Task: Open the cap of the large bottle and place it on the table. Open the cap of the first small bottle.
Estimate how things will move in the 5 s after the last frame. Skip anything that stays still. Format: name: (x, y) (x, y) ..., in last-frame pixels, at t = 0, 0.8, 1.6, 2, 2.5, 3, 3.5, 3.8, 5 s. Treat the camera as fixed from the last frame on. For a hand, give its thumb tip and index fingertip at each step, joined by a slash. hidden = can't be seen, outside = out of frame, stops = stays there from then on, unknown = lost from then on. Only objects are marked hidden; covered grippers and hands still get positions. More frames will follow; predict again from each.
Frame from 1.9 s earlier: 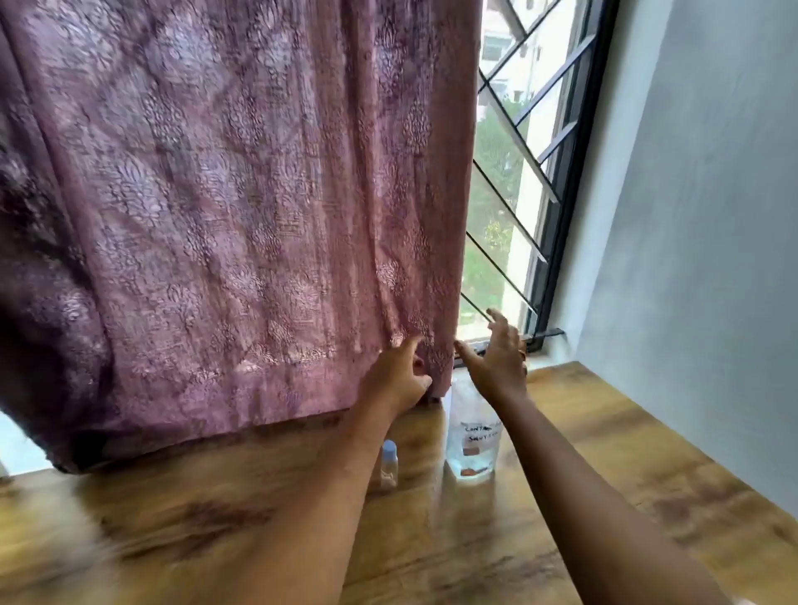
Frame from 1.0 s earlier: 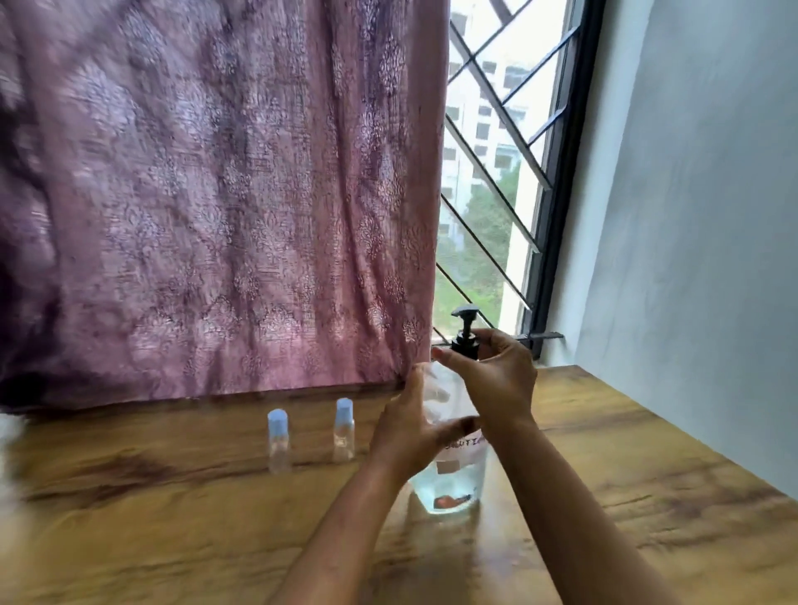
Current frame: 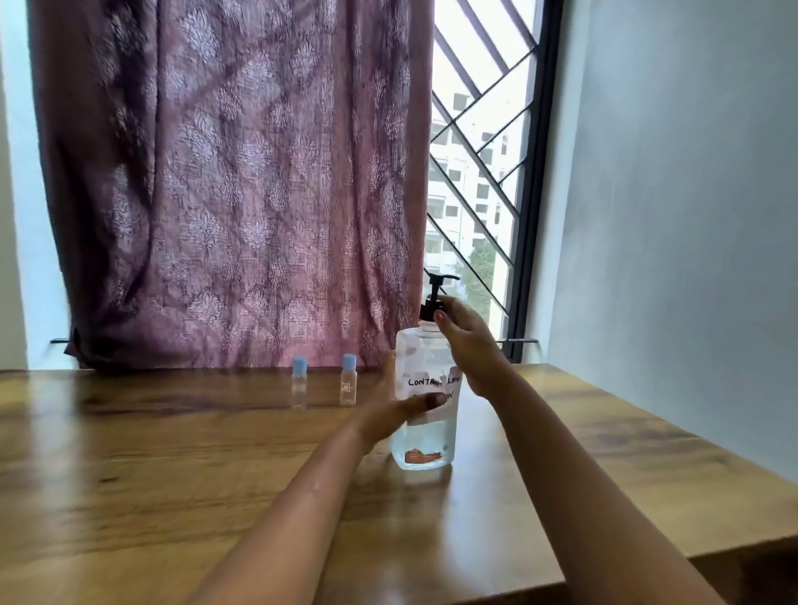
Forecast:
large clear labeled bottle: (425, 397) (423, 386) (422, 385) (419, 385) (420, 379) stops
black pump cap: (434, 298) (431, 293) (430, 294) (427, 290) (484, 204) (534, 113) (551, 279) (495, 383) (483, 433)
left hand: (443, 400)/(415, 350) (441, 396)/(415, 339) (442, 392)/(412, 339) (443, 392)/(408, 341) (439, 391)/(398, 342) (437, 373)/(374, 322) (425, 374)/(370, 333) (410, 400)/(360, 359) (308, 412)/(302, 388)
right hand: (436, 315)/(424, 304) (423, 300)/(435, 292) (425, 305)/(424, 278) (402, 301)/(419, 295) (473, 219)/(473, 204) (511, 139)/(518, 115) (521, 288)/(554, 266) (489, 397)/(497, 364) (315, 397)/(309, 384)

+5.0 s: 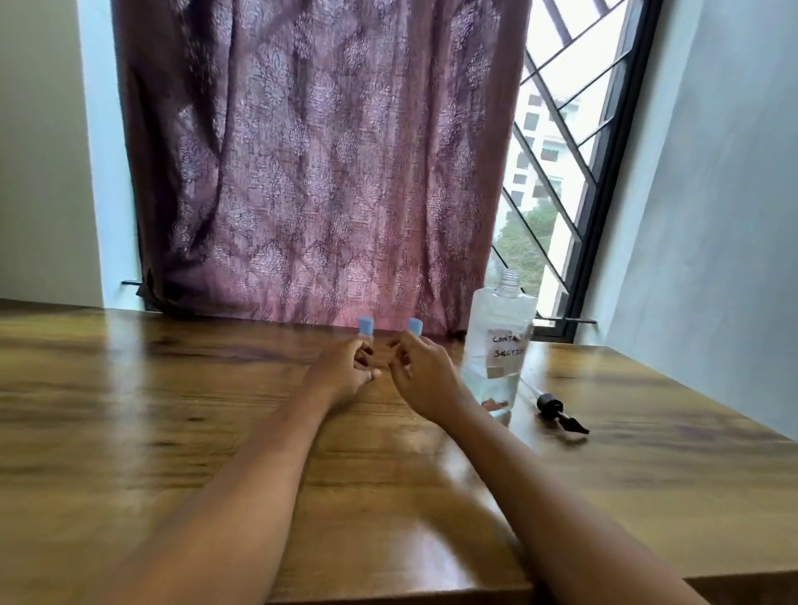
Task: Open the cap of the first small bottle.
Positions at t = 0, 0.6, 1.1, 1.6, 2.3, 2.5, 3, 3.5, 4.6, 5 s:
small clear bottle with orange label: (410, 352) (414, 353) (400, 388) stops
small blue cap: (414, 327) (417, 329) (405, 352) stops
left hand: (379, 374)/(372, 348) (370, 363)/(367, 344) (398, 409)/(400, 382) (409, 409)/(411, 387) (404, 411)/(410, 387) (404, 412)/(410, 386) (405, 410)/(410, 383) (408, 411)/(412, 387) (411, 405)/(414, 380) (410, 408)/(418, 383)
right hand: (394, 359)/(388, 345) (403, 346)/(416, 343) (384, 390)/(400, 371) (400, 360)/(411, 351) (426, 355)/(410, 334) (421, 341)/(410, 337) (419, 359)/(393, 336) (405, 359)/(393, 348) (421, 364)/(390, 347) (407, 364)/(389, 343)

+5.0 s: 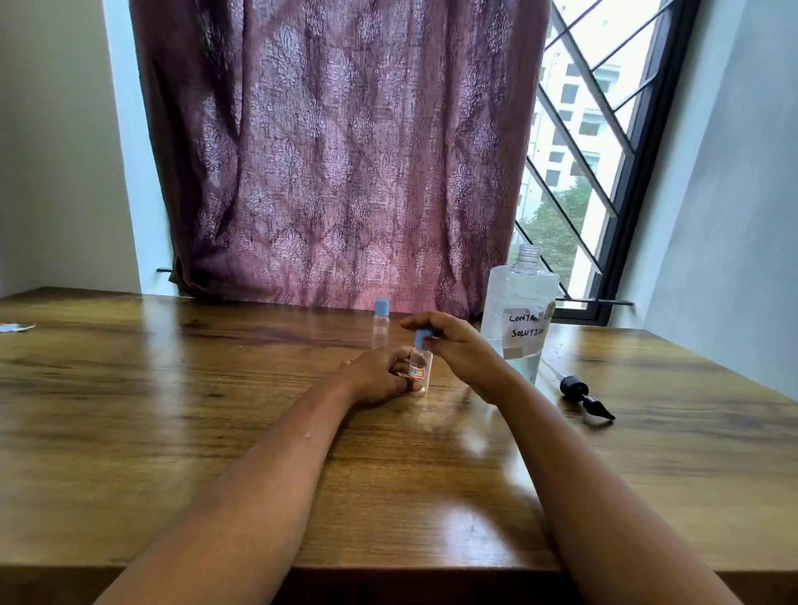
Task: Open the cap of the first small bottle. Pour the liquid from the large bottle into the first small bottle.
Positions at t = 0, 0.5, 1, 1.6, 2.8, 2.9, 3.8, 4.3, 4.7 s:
large clear labeled bottle: (517, 327) (517, 327) (517, 327) (517, 327) (499, 332) (503, 335) (508, 341) stops
small blue cap: (423, 338) (428, 325) (442, 365) (439, 401) stops
left hand: (424, 389)/(433, 364) (433, 391)/(435, 366) (416, 388)/(421, 361) (421, 381)/(416, 359) (418, 358)/(411, 331) stops
right hand: (420, 344)/(402, 323) (422, 331)/(418, 316) (434, 376)/(435, 361) (442, 416)/(439, 378) (487, 355)/(509, 298) (497, 359)/(512, 300) (514, 365)/(501, 304) (517, 363)/(498, 303) (517, 359)/(497, 302)

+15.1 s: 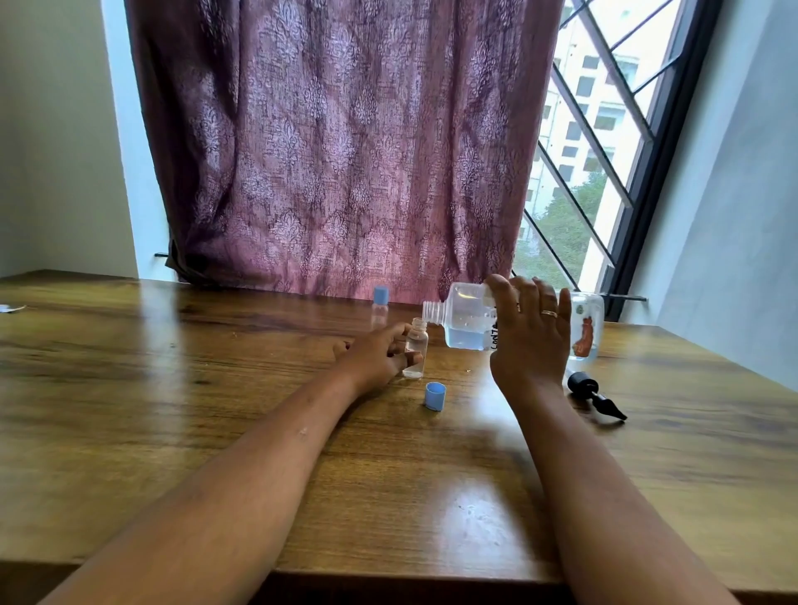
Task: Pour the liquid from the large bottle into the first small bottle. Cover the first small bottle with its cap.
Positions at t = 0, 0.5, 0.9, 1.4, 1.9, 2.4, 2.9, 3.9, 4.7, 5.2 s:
small clear bottle with orange label: (415, 351) (415, 350) (416, 350) (415, 351) (415, 351) (415, 351) (415, 350) (416, 351) (417, 352) (439, 366)
small blue cap: (434, 395) (434, 395) (434, 395) (434, 395) (434, 395) (434, 395) (434, 395) (434, 395) (451, 338) (445, 328)
left hand: (422, 348)/(415, 326) (424, 353)/(419, 331) (429, 355)/(421, 330) (421, 352)/(414, 325) (422, 349)/(410, 320) (428, 354)/(419, 329) (419, 350)/(411, 323) (427, 351)/(410, 315) (423, 356)/(417, 340) (448, 371)/(448, 346)
right hand: (519, 338)/(498, 278) (517, 341)/(497, 279) (520, 337)/(498, 279) (519, 333)/(498, 278) (517, 336)/(498, 279) (518, 334)/(499, 278) (521, 340)/(502, 275) (499, 291)/(546, 257) (433, 347)/(430, 326) (437, 316)/(446, 318)

